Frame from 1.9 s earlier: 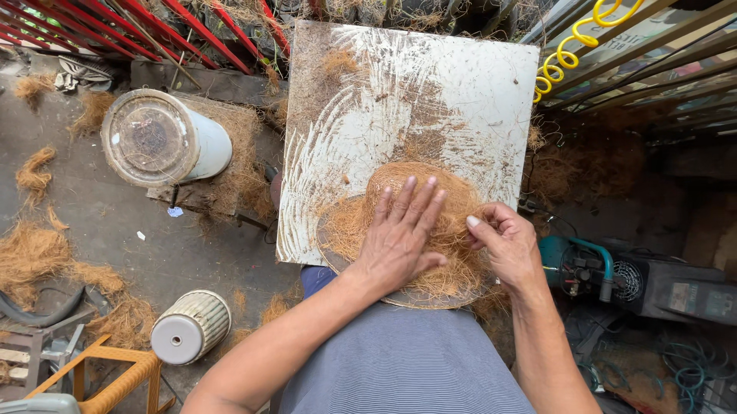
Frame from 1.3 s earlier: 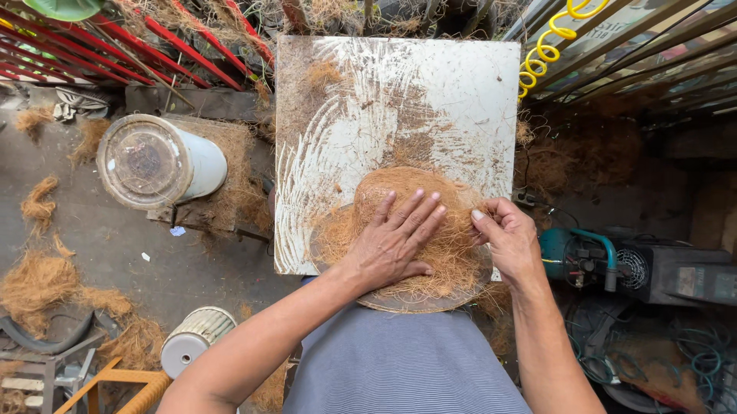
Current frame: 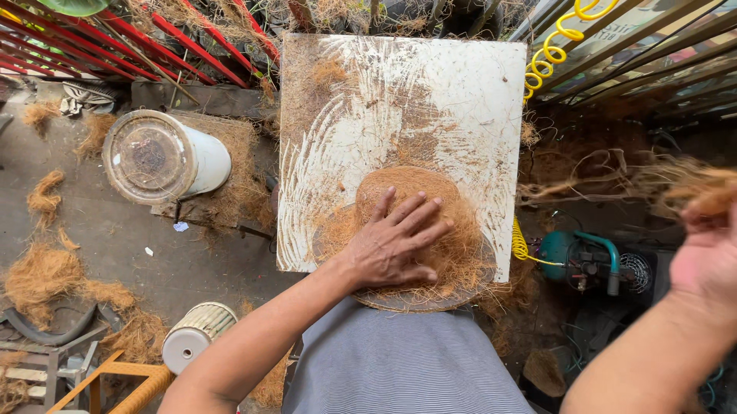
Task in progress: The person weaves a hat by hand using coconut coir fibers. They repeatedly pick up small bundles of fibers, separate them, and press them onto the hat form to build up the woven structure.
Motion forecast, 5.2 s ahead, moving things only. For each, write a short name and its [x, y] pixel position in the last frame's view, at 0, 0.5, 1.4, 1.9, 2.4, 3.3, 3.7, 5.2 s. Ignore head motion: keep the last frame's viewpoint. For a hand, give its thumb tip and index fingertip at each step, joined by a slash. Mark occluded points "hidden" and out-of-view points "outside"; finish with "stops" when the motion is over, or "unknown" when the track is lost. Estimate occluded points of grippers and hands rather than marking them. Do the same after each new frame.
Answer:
tuft of coir fibers: [689, 187] [621, 232] [439, 215] [381, 196] [371, 239] hidden hidden hidden
left hand: [436, 281]/[450, 224] [424, 248]/[419, 201] [406, 233]/[406, 203] [272, 201]/[269, 200] [374, 248]/[369, 256] [348, 245]/[354, 235] [360, 259]/[365, 261] [200, 240]/[202, 235]
right hand: outside/[716, 202] [662, 225]/[672, 215] [474, 203]/[467, 195] [494, 194]/[487, 186] [383, 234]/[379, 228] [388, 221]/[392, 229] [385, 224]/[394, 231] [373, 260]/[360, 229]

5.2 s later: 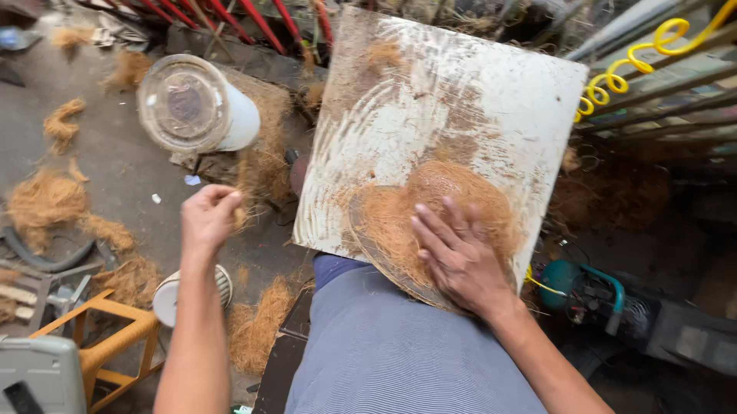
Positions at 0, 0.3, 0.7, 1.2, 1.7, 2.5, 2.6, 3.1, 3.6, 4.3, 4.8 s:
coconut coir hat: [435, 236] [431, 234] [451, 235] [451, 235] [451, 235] [443, 235] [442, 236] [440, 237] [439, 237] [446, 236] [467, 235]
small tuft of coir fibers: [241, 209] [255, 195] [453, 154] [627, 203] [584, 204] hidden hidden hidden hidden hidden hidden
left hand: [239, 199]/[241, 193] [249, 174]/[251, 174] [449, 148]/[458, 148] [453, 193]/[457, 205] [402, 212]/[406, 195] [418, 223]/[415, 200] [410, 218]/[406, 195] [434, 225]/[428, 217] [429, 216]/[429, 218] [321, 162]/[312, 143] [407, 217]/[410, 201]
right hand: [415, 253]/[408, 220] [451, 253]/[448, 231] [449, 212]/[487, 141] [641, 197]/[650, 191] [603, 220]/[603, 218] [442, 220]/[443, 228] [446, 217]/[447, 227] [447, 217]/[446, 226] [445, 221]/[448, 225] [427, 242]/[418, 214] [458, 261]/[458, 226]

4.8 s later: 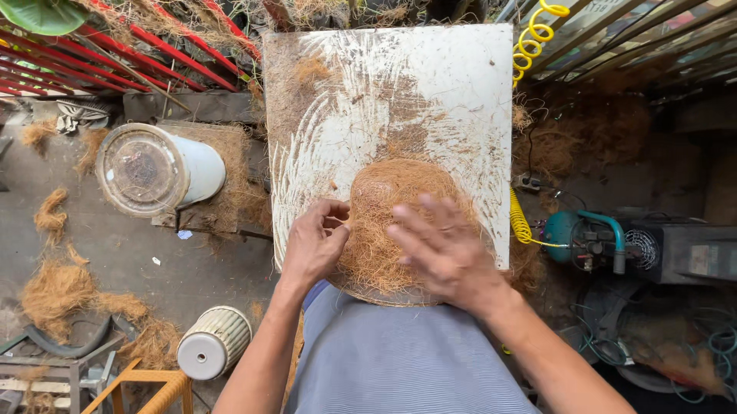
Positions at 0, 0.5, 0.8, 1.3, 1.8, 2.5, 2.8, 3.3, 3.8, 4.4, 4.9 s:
left hand: [347, 229]/[348, 212] [342, 226]/[346, 220] [265, 188]/[256, 178] [386, 223]/[412, 225] [411, 259]/[423, 249] [429, 241]/[414, 186] [423, 242]/[408, 192] [442, 247]/[433, 185] [444, 245]/[436, 185] [446, 239]/[436, 195] [434, 210]/[431, 205]
right hand: [398, 261]/[384, 228] [375, 258]/[359, 224] [378, 260]/[364, 224] [442, 247]/[436, 247] [459, 242]/[458, 248] [421, 228]/[409, 183] [478, 199]/[472, 171] [440, 221]/[439, 207] [425, 221]/[424, 203] [470, 216]/[455, 200] [452, 204]/[452, 201]

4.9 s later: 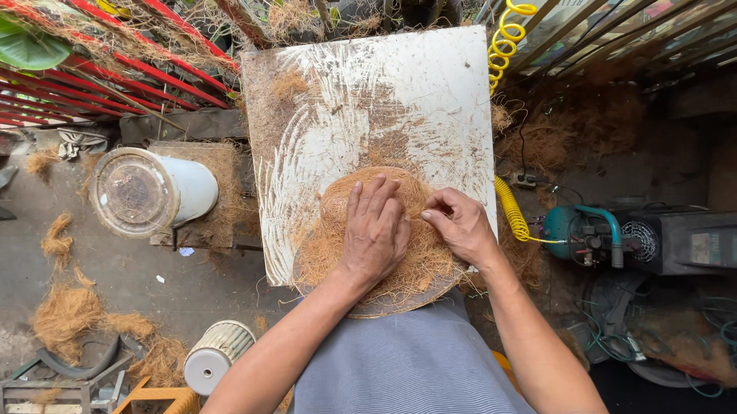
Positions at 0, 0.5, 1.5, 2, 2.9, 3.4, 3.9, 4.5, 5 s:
coconut coir hat: [381, 241] [382, 238] [369, 222] [378, 230] stops
left hand: [404, 217]/[402, 212] [407, 262]/[414, 217] [312, 271]/[296, 284] [339, 279]/[318, 284] [372, 283]/[368, 274] [403, 296]/[404, 268] [403, 298]/[400, 276] [404, 299]/[399, 282] [368, 249]/[382, 232]
right hand: [424, 210]/[425, 206] [437, 225]/[431, 226] [464, 220]/[459, 207] [476, 227]/[472, 220] [401, 252]/[397, 240] [403, 238]/[404, 244] [414, 233]/[413, 238] [385, 238]/[385, 237] [408, 253]/[413, 246]

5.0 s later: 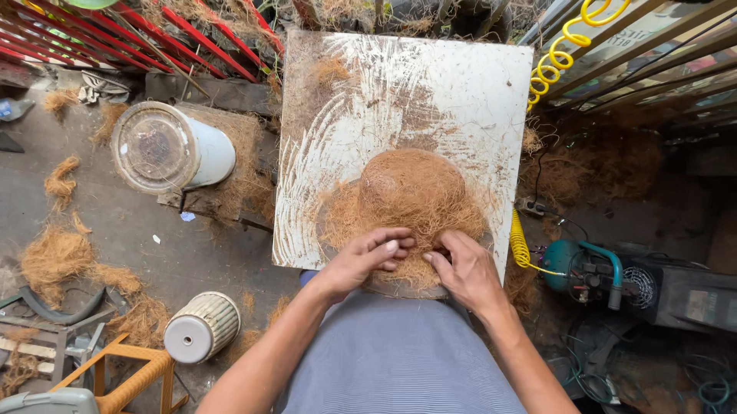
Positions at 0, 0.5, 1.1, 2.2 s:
coconut coir hat: [405, 223] [408, 224] [407, 231] [357, 225]
left hand: [397, 244]/[410, 230] [346, 260]/[320, 245] [319, 245]/[310, 231] [319, 253]/[318, 252]
right hand: [430, 255]/[435, 249] [489, 233]/[501, 202] [482, 189]/[463, 185] [435, 207]/[439, 164]

